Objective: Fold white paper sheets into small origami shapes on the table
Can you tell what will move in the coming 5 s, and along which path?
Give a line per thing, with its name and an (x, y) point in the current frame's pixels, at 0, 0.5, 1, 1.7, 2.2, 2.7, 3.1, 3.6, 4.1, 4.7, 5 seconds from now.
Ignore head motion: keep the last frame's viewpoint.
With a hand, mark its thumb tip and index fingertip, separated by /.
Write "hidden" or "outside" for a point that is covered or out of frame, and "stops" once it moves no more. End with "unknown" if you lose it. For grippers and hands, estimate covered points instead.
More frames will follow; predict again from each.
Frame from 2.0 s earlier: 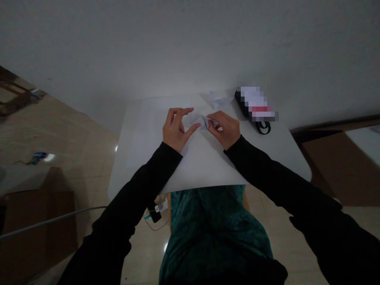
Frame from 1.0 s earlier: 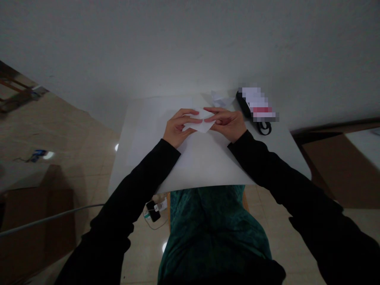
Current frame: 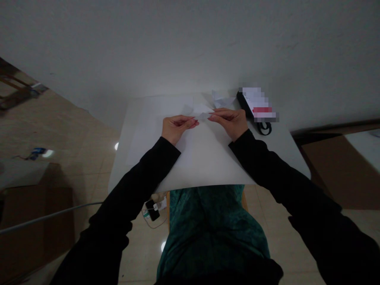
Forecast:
small folded white origami paper: (202, 116) (200, 116) (197, 119) (195, 118) (198, 121) (203, 121) (202, 115) (202, 114) (197, 124) (196, 121) (193, 121)
left hand: (197, 120)/(194, 120) (194, 114)/(187, 120) (203, 124)/(195, 120) (199, 121)/(190, 119) (201, 125)/(191, 121) (203, 128)/(193, 117) (192, 116)/(190, 112) (187, 113)/(188, 107) unknown
right hand: (208, 118)/(210, 116) (208, 115)/(212, 117) (204, 122)/(209, 123) (204, 121)/(206, 125) (202, 125)/(211, 131) (205, 122)/(217, 133) (207, 118)/(211, 132) (208, 116)/(210, 131) (192, 136)/(201, 149) (196, 129)/(198, 136) (198, 126)/(202, 133)

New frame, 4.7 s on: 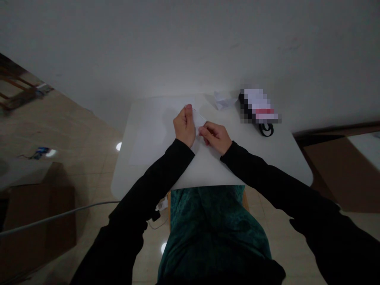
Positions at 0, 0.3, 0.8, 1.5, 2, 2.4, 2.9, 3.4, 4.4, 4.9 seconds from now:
small folded white origami paper: (198, 121) (196, 122) (200, 123) (199, 125) (204, 125) (215, 110) (216, 108) (205, 129) (206, 122) (209, 129)
left hand: (191, 104)/(195, 117) (187, 106)/(192, 113) (197, 105)/(200, 115) (195, 107)/(200, 112) (207, 111)/(200, 129) (213, 117)/(212, 128) (212, 117)/(214, 118) (207, 114)/(219, 121) (211, 117)/(211, 116) (207, 128)/(214, 119)
right hand: (198, 129)/(201, 137) (201, 126)/(204, 134) (202, 125)/(202, 130) (200, 127)/(204, 136) (208, 120)/(207, 128) (220, 110)/(217, 118) (222, 108)/(221, 120) unknown

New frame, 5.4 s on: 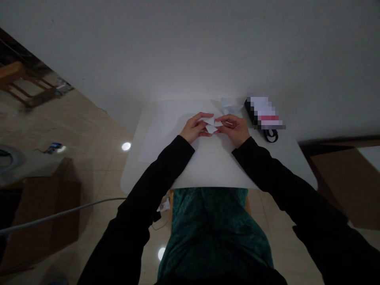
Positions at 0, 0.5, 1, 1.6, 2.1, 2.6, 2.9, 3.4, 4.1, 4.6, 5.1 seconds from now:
small folded white origami paper: (212, 124) (216, 127) (216, 130) (216, 128) (213, 127) (214, 129) (214, 124) (212, 124) (212, 129) (212, 129) (209, 134)
left hand: (210, 123)/(213, 118) (215, 128)/(213, 120) (218, 137)/(216, 115) (215, 132)/(213, 126) (216, 129)/(215, 127) (214, 128)/(215, 127) (211, 121)/(211, 120) (213, 125)/(210, 123) (215, 128)/(212, 125) (215, 127)/(211, 126) (212, 132)/(209, 132)
right hand: (214, 127)/(218, 122) (216, 129)/(213, 125) (218, 121)/(219, 123) (217, 123)/(221, 126) (213, 127)/(216, 129) (215, 126)/(217, 128) (213, 126)/(216, 125) (213, 127)/(216, 131) (214, 126)/(212, 125) (216, 127)/(216, 126) (215, 131)/(216, 130)

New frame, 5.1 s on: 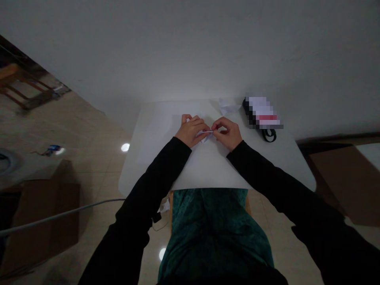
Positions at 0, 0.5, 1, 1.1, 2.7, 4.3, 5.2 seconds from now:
small folded white origami paper: (207, 135) (208, 133) (207, 133) (208, 133) (202, 132) stops
left hand: (210, 133)/(208, 132) (207, 135)/(204, 135) (209, 135)/(204, 134) (210, 135)/(207, 133) (202, 128)/(201, 132) unknown
right hand: (213, 131)/(214, 130) (215, 130)/(213, 130) (216, 130)/(214, 131) (216, 130)/(214, 131) (202, 128)/(204, 126) (204, 131)/(203, 125) (205, 132)/(205, 126)

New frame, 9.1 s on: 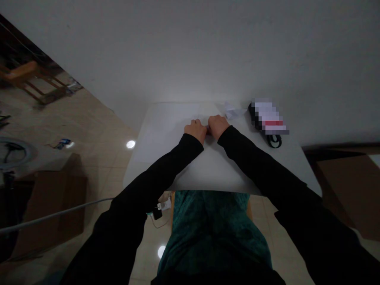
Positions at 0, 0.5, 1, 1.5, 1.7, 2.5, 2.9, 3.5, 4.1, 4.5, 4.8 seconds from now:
small folded white origami paper: (208, 135) (207, 134) (207, 134) (207, 132) (207, 132) (214, 115) (216, 112) (216, 112) (216, 112) hidden hidden
flat white paper sheet: (169, 131) (169, 131) (169, 131) (169, 131) (169, 131) (169, 131) (165, 133) (172, 132) (172, 127) (175, 123) (191, 114)
left hand: (203, 127)/(201, 131) (199, 127)/(199, 130) (199, 127)/(200, 129) (206, 136)/(201, 132) (205, 135)/(202, 131) (171, 124)/(158, 114) (172, 126)/(152, 112) (159, 118)/(154, 114) (151, 112)/(151, 114) (154, 107)/(151, 111) (171, 114)/(162, 121)

